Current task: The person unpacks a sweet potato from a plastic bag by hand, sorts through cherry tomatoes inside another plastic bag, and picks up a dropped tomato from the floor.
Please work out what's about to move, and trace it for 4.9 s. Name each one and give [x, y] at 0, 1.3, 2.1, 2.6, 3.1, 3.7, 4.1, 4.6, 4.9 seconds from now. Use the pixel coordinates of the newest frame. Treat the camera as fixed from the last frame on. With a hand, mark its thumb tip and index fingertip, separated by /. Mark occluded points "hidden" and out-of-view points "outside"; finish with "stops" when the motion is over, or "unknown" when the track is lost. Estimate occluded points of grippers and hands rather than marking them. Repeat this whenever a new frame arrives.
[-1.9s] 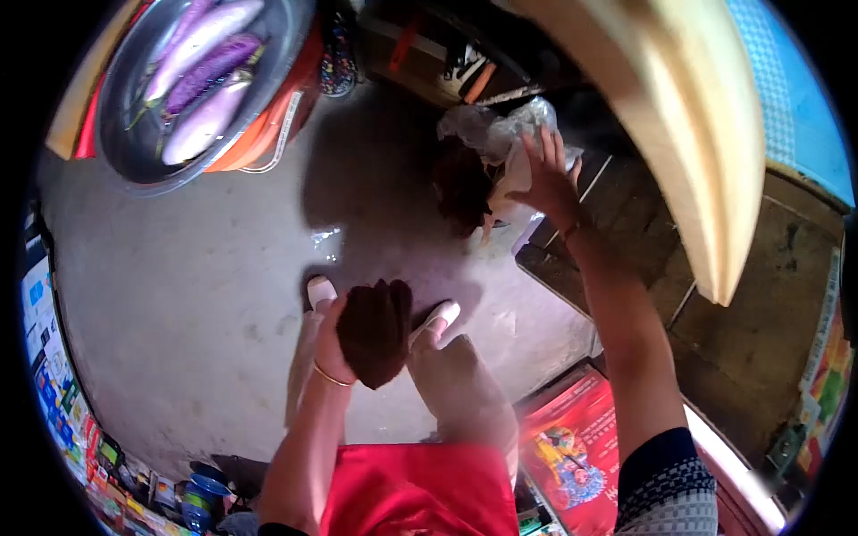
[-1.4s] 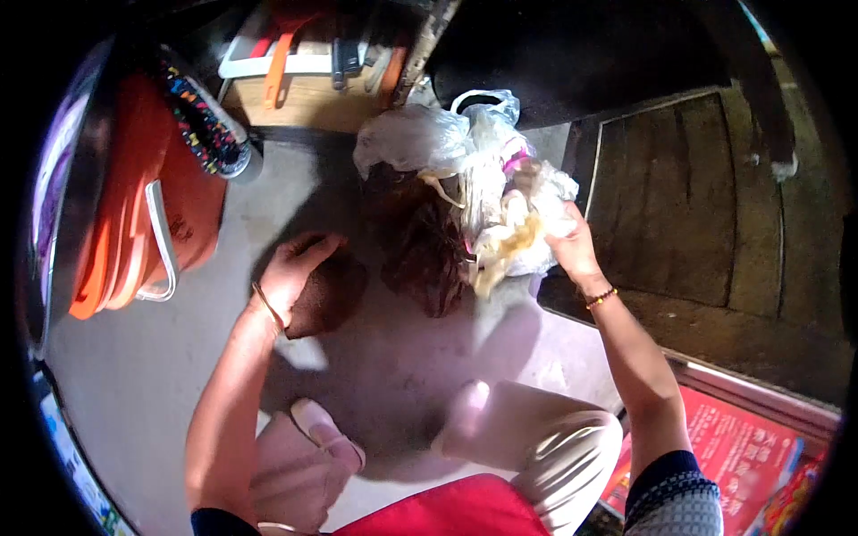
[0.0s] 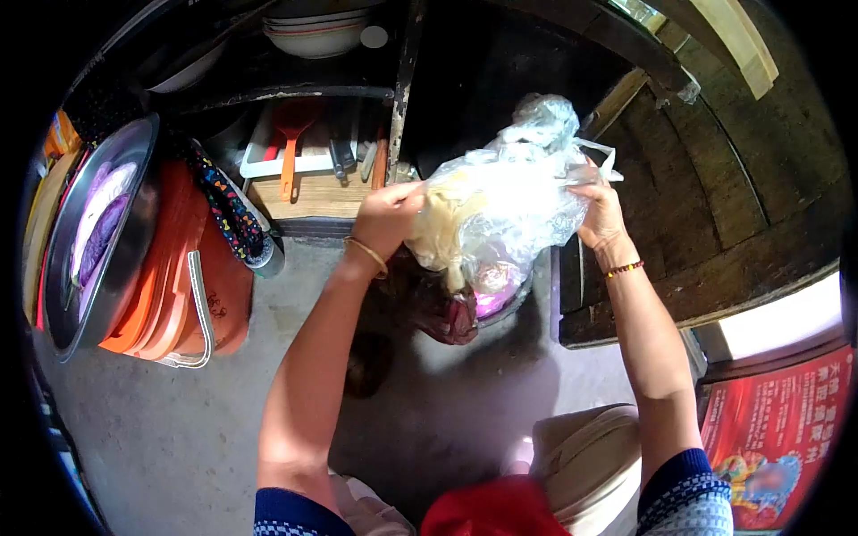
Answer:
yellow-stained clear plastic bag: [496, 204] [474, 215] [501, 283] [497, 260] [515, 213] [405, 162] [339, 127] [335, 130] [366, 133]
clear garlic bag with red print: hidden hidden hidden hidden hidden [517, 164] [480, 168] [578, 165] [603, 183]
handful of garlic cloves: hidden hidden hidden [446, 273] [451, 266] [379, 239] [337, 224] [321, 226] [343, 228]
left hand: [425, 197]/[428, 193] [416, 175]/[428, 180] [422, 234]/[417, 228] [414, 230]/[412, 230] [461, 268]/[467, 193] [351, 160]/[345, 143] [289, 133]/[283, 118] [288, 139]/[281, 124] [315, 140]/[309, 125]
right hand: [570, 186]/[561, 153] [495, 207]/[491, 204] [502, 358]/[501, 348] [496, 364]/[498, 357] [518, 216]/[520, 210] [564, 209]/[561, 200] [475, 170]/[530, 155] [579, 151]/[558, 143] [600, 168]/[581, 156]

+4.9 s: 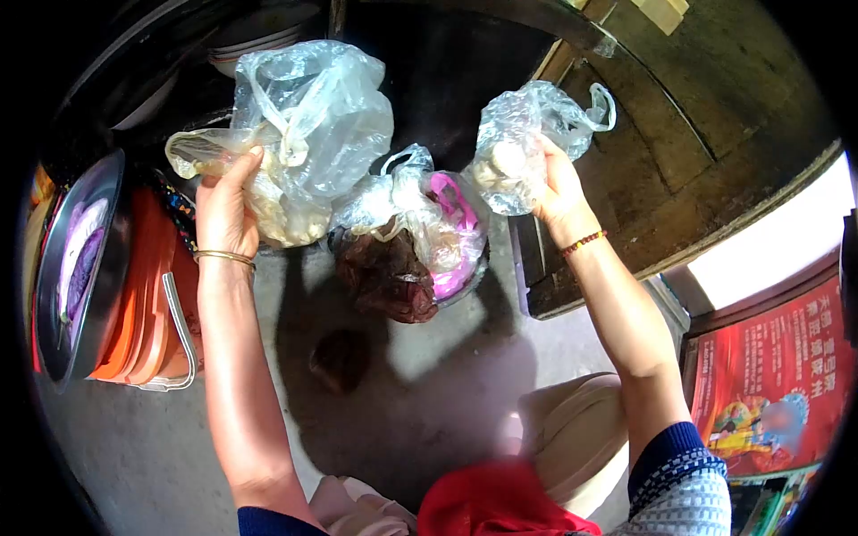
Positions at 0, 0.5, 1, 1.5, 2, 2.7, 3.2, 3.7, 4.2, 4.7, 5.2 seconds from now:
yellow-stained clear plastic bag: [302, 137] [429, 206] [436, 239] [436, 239] [436, 239] [404, 205] [415, 206] [391, 191] [379, 186] [370, 192] [429, 199]
clear garlic bag with red print: [530, 145] [543, 134] [512, 136] [490, 139] [236, 131] [462, 409] stops
left hand: [259, 149]/[253, 137] [410, 220]/[386, 182] [457, 182]/[454, 167] [455, 189]/[406, 114] [163, 162]/[172, 146] [362, 257]/[367, 229] [390, 226]/[379, 228] [367, 171]/[372, 192] [319, 157]/[341, 151] [317, 185]/[312, 169] [363, 202]/[362, 208]
right hand: [529, 134]/[507, 125] [559, 117]/[533, 106] [541, 112]/[505, 101] [500, 141]/[473, 131] [469, 160]/[463, 152] [454, 233]/[454, 229] [459, 222]/[476, 214] [425, 226]/[412, 205] [403, 270]/[387, 252] [387, 274]/[366, 259] [375, 230]/[371, 225]

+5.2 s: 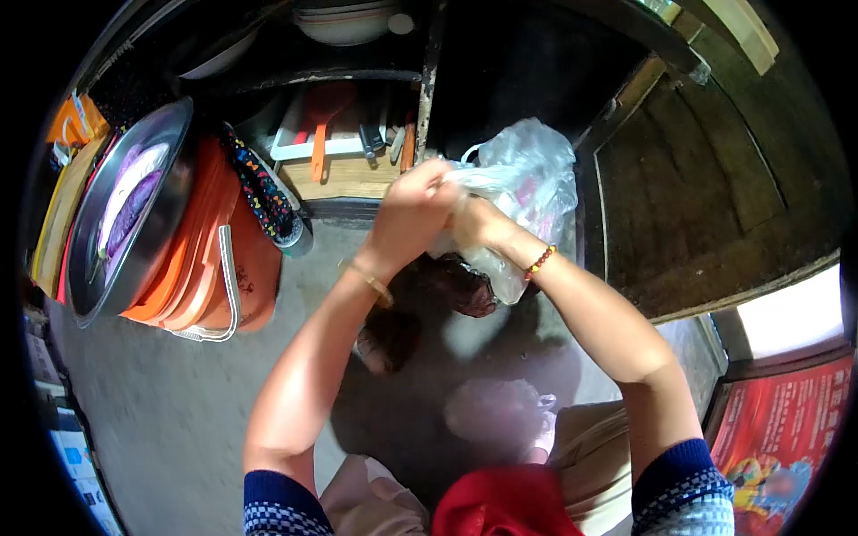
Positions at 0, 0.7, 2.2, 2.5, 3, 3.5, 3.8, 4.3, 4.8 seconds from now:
yellow-stained clear plastic bag: [512, 194] [531, 207] [505, 190] [499, 210] [526, 226] [526, 226] [526, 226] [526, 226] [499, 208]
clear garlic bag with red print: [497, 411] [497, 411] [497, 411] [497, 411] [521, 412] [517, 380] [487, 395] [490, 388] [490, 388]
handful of garlic cloves: hidden [513, 195] [576, 238] [606, 260] [576, 372] [537, 392] [517, 402] [504, 394] [490, 385]
left hand: [452, 186]/[449, 191] [495, 138]/[475, 132] [415, 145]/[417, 138] [433, 170]/[424, 147] [497, 401]/[505, 403] [503, 445]/[520, 427] [498, 412]/[489, 418] [506, 380]/[489, 354] [446, 190]/[440, 182]
right hand: [451, 216]/[446, 211] [521, 172]/[482, 171] [563, 204]/[545, 205] [607, 233]/[600, 235] [552, 376]/[544, 373] [476, 404]/[476, 407] [499, 406]/[496, 405] [503, 397]/[498, 391] [527, 210]/[519, 194]

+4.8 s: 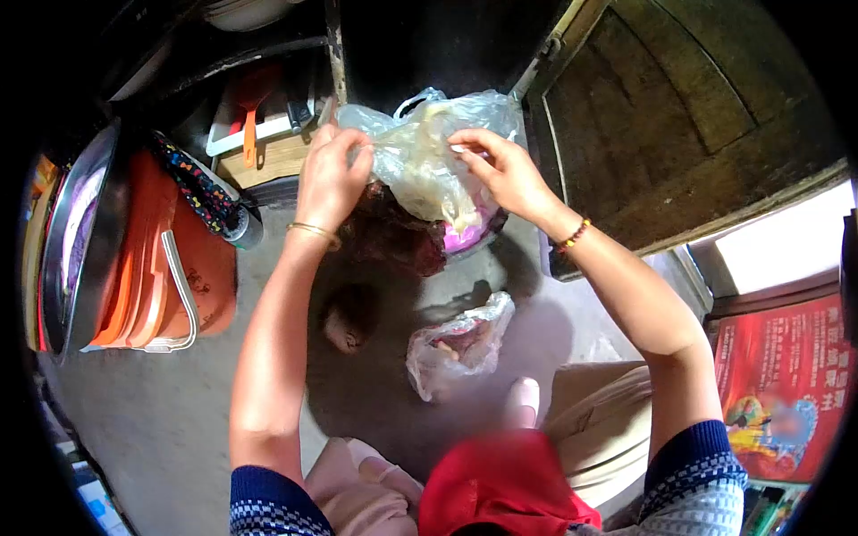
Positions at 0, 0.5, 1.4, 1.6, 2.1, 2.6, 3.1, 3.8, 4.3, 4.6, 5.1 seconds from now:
yellow-stained clear plastic bag: [432, 158] [410, 161] [427, 154] [416, 153] [421, 159] [425, 166] [434, 169] [427, 146] [259, 139] [275, 145] [280, 170]
single white garlic clove: hidden hidden hidden [444, 159] [452, 177] [461, 171] [442, 343] hidden hidden hidden hidden
dark brown plastic bag: [395, 234] [395, 234] [395, 234] [395, 234] [395, 234] [395, 234] [395, 234] [395, 234] [395, 234] [395, 234] [389, 217]
left hand: [367, 148]/[360, 142] [342, 160]/[344, 155] [358, 173]/[358, 162] [341, 166]/[341, 173] [347, 167]/[350, 174] [339, 164]/[344, 170] [347, 171]/[352, 167] [404, 160]/[419, 112] [243, 142]/[240, 129] [255, 150]/[251, 133] [260, 178]/[261, 169]
right hand: [458, 154]/[448, 139] [414, 197]/[400, 183] [441, 186]/[441, 174] [436, 176]/[444, 167] [443, 184]/[435, 172] [464, 180]/[458, 169] [463, 351]/[445, 343] [420, 171]/[413, 144] [507, 167]/[503, 161] [447, 179]/[448, 137] [421, 201]/[418, 189]

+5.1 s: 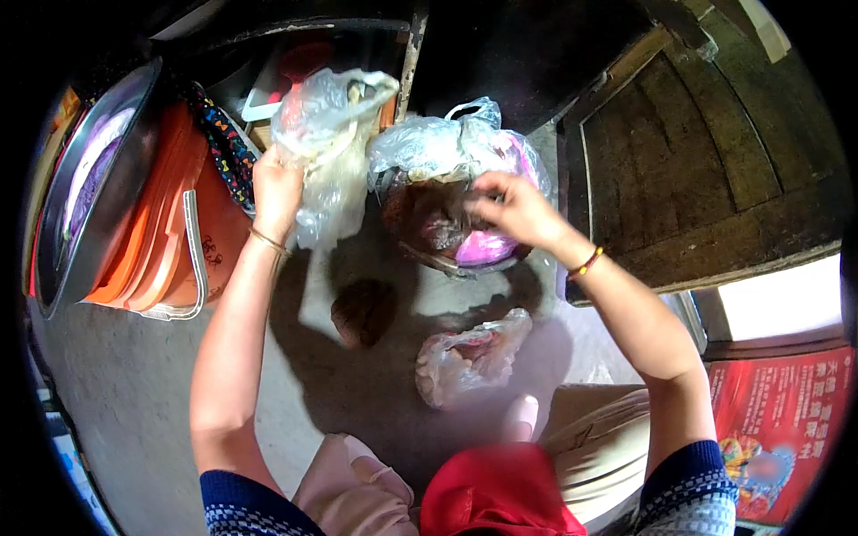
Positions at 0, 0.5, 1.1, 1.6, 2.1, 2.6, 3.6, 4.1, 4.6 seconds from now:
yellow-stained clear plastic bag: [332, 147] [359, 301] stops
dark brown plastic bag: [432, 217] [453, 181] [458, 183] [413, 173] [401, 175] [402, 145] stops
clear plastic sweet potato bag: [531, 200] [531, 200] [531, 200] [531, 200] [526, 179] [569, 187] [567, 170] [546, 164] [561, 176]
left hand: [305, 151]/[307, 142] [350, 303]/[371, 278] [421, 145]/[431, 139] [321, 134]/[334, 121] [304, 151]/[313, 140] [531, 212]/[562, 190] [451, 141]/[448, 139] [506, 247]/[516, 215] [515, 204]/[503, 169]
right hand: [473, 208]/[470, 195] [503, 160]/[497, 146] [523, 131]/[519, 111] [519, 152]/[524, 148] [503, 165]/[506, 159] [475, 241]/[463, 221] [508, 161]/[503, 178] [504, 169]/[497, 181] [566, 150]/[551, 149]

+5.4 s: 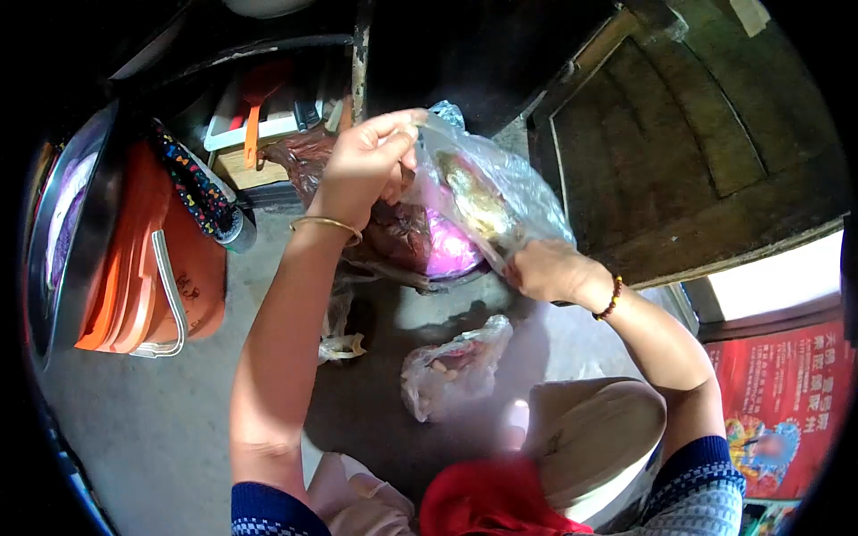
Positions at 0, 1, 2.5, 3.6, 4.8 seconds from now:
clear plastic sweet potato bag: [489, 194] [490, 218] [491, 234] [498, 244] [498, 226]
left hand: [413, 127]/[426, 120] [472, 231]/[456, 222] [414, 258]/[424, 250] [473, 310]/[472, 281] [443, 215]/[437, 223]
right hand: [512, 274]/[522, 275] [503, 179]/[491, 180] [530, 218]/[536, 199] [474, 263]/[479, 247] [585, 270]/[572, 285]

